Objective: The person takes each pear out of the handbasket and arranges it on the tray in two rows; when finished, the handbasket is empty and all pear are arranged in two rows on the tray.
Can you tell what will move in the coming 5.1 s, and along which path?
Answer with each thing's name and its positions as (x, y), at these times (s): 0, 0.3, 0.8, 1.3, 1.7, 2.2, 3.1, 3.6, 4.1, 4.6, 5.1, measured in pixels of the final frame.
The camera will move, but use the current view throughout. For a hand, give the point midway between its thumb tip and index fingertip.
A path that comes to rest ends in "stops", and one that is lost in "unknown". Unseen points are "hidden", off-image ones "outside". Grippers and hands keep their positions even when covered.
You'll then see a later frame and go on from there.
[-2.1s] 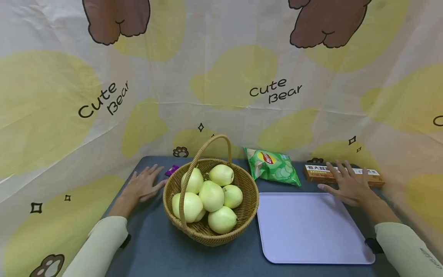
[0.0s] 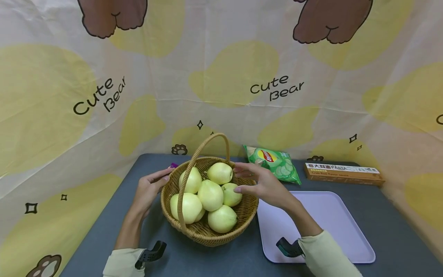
pale green pear: (210, 195) (210, 195) (210, 195) (210, 195) (210, 195) (210, 195) (210, 195) (211, 194) (213, 189) (220, 187) (234, 186)
right hand: (231, 177) (225, 177) (218, 175) (214, 174) (211, 176) (208, 182) (206, 189) (207, 191) (210, 183) (217, 182) (232, 181)

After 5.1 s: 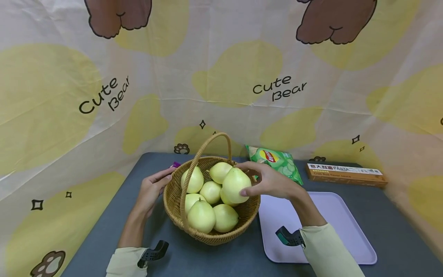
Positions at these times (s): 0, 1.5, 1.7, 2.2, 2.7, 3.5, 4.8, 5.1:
pale green pear: (236, 185) (277, 187) (277, 188) (274, 194) (269, 198) stops
right hand: (234, 180) (278, 182) (278, 184) (274, 189) (268, 193) (268, 196) stops

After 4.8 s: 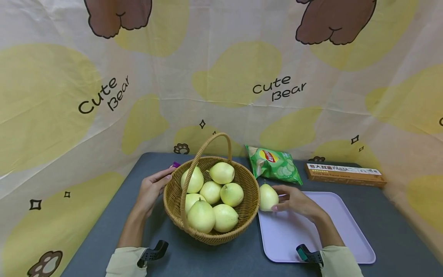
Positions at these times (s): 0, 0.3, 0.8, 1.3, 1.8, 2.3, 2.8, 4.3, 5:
right hand: (268, 198) (270, 197) (272, 186) (263, 184) (250, 186) (236, 187) (224, 184) (201, 192) (197, 208)

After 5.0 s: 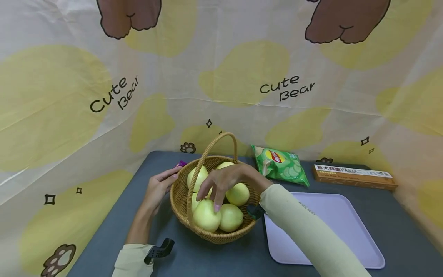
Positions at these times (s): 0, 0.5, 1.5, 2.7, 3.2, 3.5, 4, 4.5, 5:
pale green pear: (207, 216) (207, 216) (208, 215) (225, 199) (235, 193) (241, 190) (257, 186) (275, 189) (290, 193)
right hand: (203, 206) (203, 212) (203, 212) (221, 192) (232, 188) (239, 185) (255, 180) (275, 183) (290, 186)

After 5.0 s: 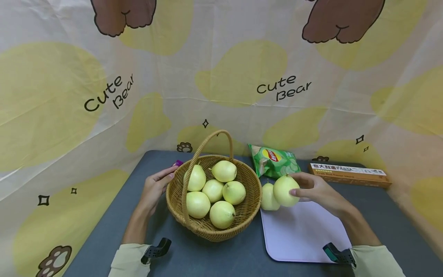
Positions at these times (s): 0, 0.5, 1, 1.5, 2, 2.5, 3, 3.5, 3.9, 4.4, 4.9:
pale green pear: (287, 192) (294, 193) (294, 199) stops
right hand: (287, 185) (294, 187) (295, 192) (294, 191) (295, 191) (294, 193) (295, 195) (296, 189) (298, 180) (283, 177) (263, 173)

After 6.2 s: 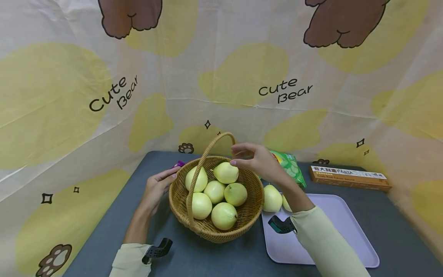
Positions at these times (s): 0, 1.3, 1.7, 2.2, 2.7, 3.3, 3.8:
right hand: (228, 156) (215, 159) (217, 166) (219, 170) (220, 173) (219, 173) (219, 169)

